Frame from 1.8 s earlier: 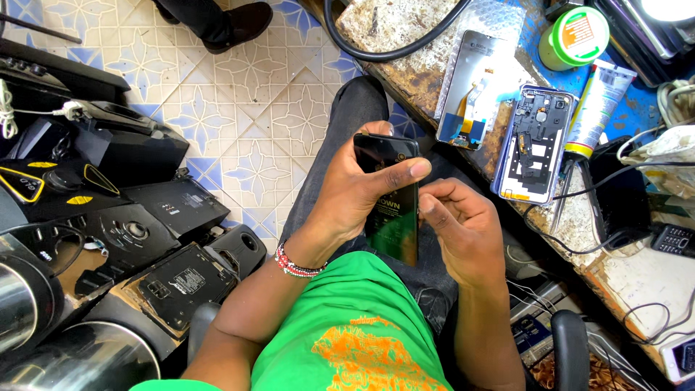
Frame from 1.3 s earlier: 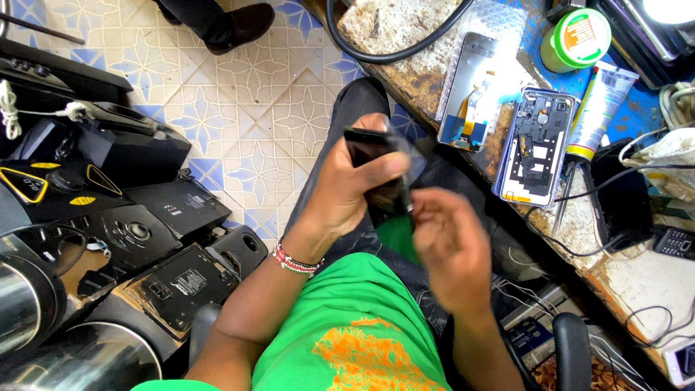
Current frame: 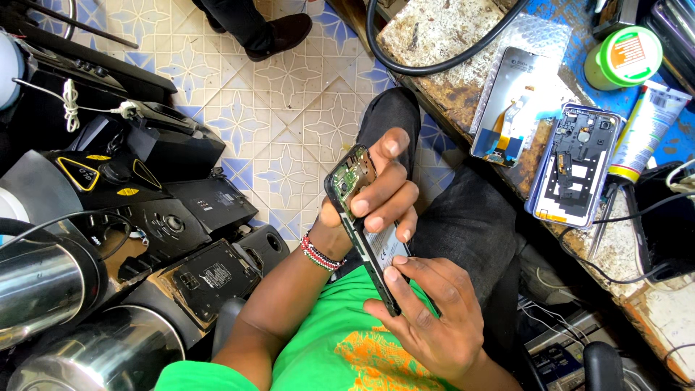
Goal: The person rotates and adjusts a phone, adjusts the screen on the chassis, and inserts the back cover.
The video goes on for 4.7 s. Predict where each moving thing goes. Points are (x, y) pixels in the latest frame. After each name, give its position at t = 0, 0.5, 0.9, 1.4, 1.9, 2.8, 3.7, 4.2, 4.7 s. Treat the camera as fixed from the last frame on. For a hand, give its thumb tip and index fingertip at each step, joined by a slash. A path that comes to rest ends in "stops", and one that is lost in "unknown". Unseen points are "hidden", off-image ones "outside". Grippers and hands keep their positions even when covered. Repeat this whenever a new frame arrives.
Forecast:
black smartphone with exposed battery and circuit board: (371, 228) (372, 228) (377, 228) (420, 215) (420, 214) (416, 212) (417, 212) (411, 221) (403, 225)
left hand: (324, 222)/(389, 153) (320, 222)/(389, 146) (335, 212)/(395, 146) (436, 190)/(432, 149) (449, 190)/(431, 149) (457, 180)/(432, 150) (457, 178)/(429, 150) (451, 188)/(425, 156) (437, 204)/(409, 173)
right hand: (366, 305)/(391, 277) (370, 303)/(392, 278) (378, 301)/(402, 274) (453, 235)/(441, 230) (449, 224)/(442, 225) (451, 213)/(445, 217) (453, 212)/(445, 215) (451, 218)/(439, 217) (446, 216)/(433, 218)

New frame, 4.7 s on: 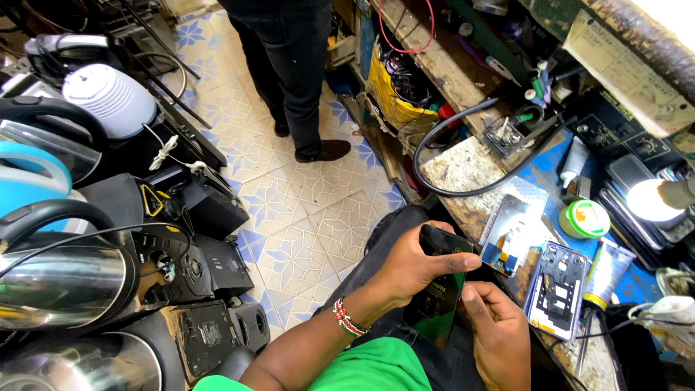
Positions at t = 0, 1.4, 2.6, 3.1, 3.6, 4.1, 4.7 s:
black smartphone with exposed battery and circuit board: (439, 286) (449, 287) (448, 287) (451, 286) (452, 286) (450, 287) (408, 287)
left hand: (475, 262)/(453, 244) (484, 265)/(466, 247) (484, 268)/(465, 249) (488, 267)/(468, 249) (488, 266)/(470, 246) (483, 265)/(468, 248) (375, 252)/(435, 230)
right hand: (468, 289)/(455, 293) (474, 296)/(468, 299) (474, 296)/(467, 298) (479, 295)/(470, 298) (477, 294)/(470, 298) (476, 294)/(470, 297) (438, 331)/(415, 320)

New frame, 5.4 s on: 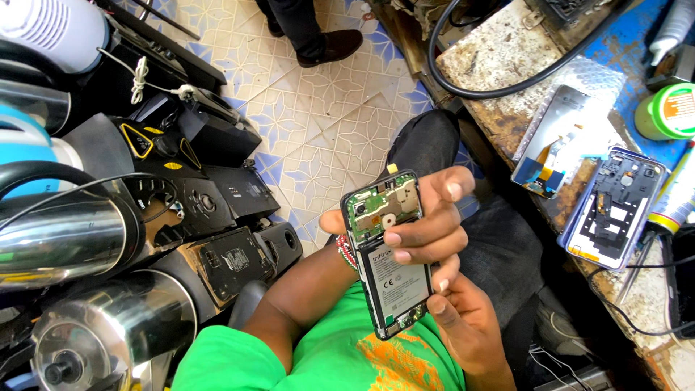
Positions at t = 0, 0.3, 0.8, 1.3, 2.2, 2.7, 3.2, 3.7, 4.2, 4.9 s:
black smartphone with exposed battery and circuit board: (390, 252) (395, 254) (398, 257) (401, 251) (408, 262) (455, 247) (472, 245) (467, 241) (469, 237) (465, 229)
left hand: (322, 225)/(447, 195) (319, 225)/(440, 195) (331, 190)/(396, 173) (329, 220)/(455, 204) (354, 228)/(446, 185) (482, 226)/(494, 170) (514, 226)/(508, 172) (519, 223)/(507, 172) (523, 220)/(503, 169) (523, 218)/(494, 167)
right hand: (434, 301)/(428, 295) (437, 304)/(421, 277) (438, 311)/(446, 312) (434, 316)/(427, 277) (446, 310)/(423, 282) (510, 264)/(493, 246) (503, 263)/(498, 262) (500, 254)/(496, 254) (503, 253)/(499, 246) (497, 244)/(494, 237)

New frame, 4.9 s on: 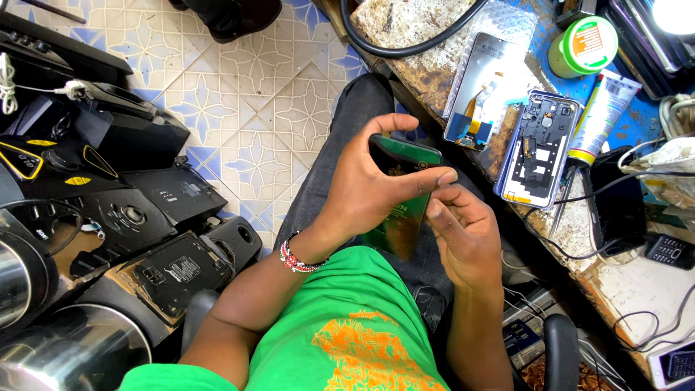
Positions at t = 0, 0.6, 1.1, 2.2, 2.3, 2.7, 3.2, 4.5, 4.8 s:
black smartphone with exposed battery and circuit board: (400, 197) (406, 198) (408, 197) (407, 197) (407, 197) (402, 200) (359, 220) (420, 212) (429, 224)
left hand: (449, 176)/(417, 126) (451, 188)/(420, 131) (454, 190)/(422, 132) (455, 190)/(423, 134) (455, 189)/(422, 136) (450, 187)/(424, 136) (313, 194)/(444, 108) (432, 216)/(453, 194) (439, 231)/(429, 236)
right hand: (433, 205)/(430, 198) (434, 214)/(425, 195) (435, 213)/(425, 196) (433, 211)/(421, 196) (433, 211)/(423, 197) (433, 214)/(434, 203) (386, 251)/(365, 241) (451, 208)/(442, 206) (449, 229)/(473, 189)

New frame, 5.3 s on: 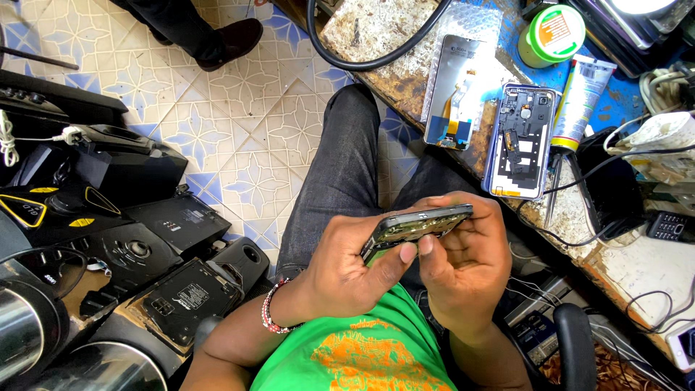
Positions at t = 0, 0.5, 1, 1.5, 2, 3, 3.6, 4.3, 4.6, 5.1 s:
black smartphone with exposed battery and circuit board: (408, 236) (409, 228) (374, 200) (368, 210) (365, 234) (366, 229) (355, 245) (387, 225) (385, 224) (380, 222)
left hand: (414, 252)/(440, 218) (412, 243)/(415, 243) (355, 204)/(405, 174) (375, 204)/(371, 160) (360, 231)/(374, 181) (357, 214)/(369, 159) (291, 219)/(428, 134) (403, 196)/(405, 153) (407, 192)/(397, 154) (407, 192)/(390, 154)
right hand: (423, 236)/(442, 206) (426, 229)/(438, 197) (386, 251)/(372, 227) (384, 258)/(382, 245) (376, 290)/(378, 277) (374, 280)/(378, 272) (385, 286)/(357, 264) (422, 239)/(416, 230) (416, 232)/(413, 227) (412, 228)/(412, 224)

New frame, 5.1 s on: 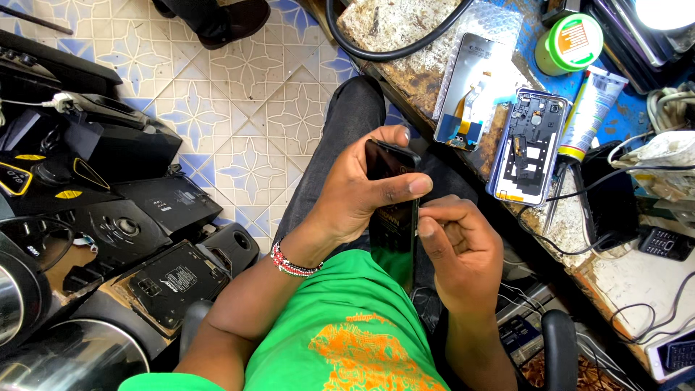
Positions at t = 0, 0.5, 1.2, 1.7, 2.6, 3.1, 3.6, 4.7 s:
black smartphone with exposed battery and circuit board: (392, 213) (394, 214) (395, 215) (394, 215) (396, 214) (396, 213) (396, 213) (403, 184)
left hand: (423, 184)/(407, 145) (429, 187)/(411, 149) (435, 190)/(412, 151) (435, 190)/(410, 153) (437, 188)/(412, 153) (437, 186)/(412, 151) (436, 186)/(410, 151) (363, 110)/(411, 110)
right hand: (424, 221)/(424, 218) (426, 223)/(425, 217) (427, 224)/(426, 217) (426, 222)/(425, 217) (428, 222)/(426, 216) (428, 220)/(426, 214) (428, 220)/(427, 215) (440, 223)/(423, 205)

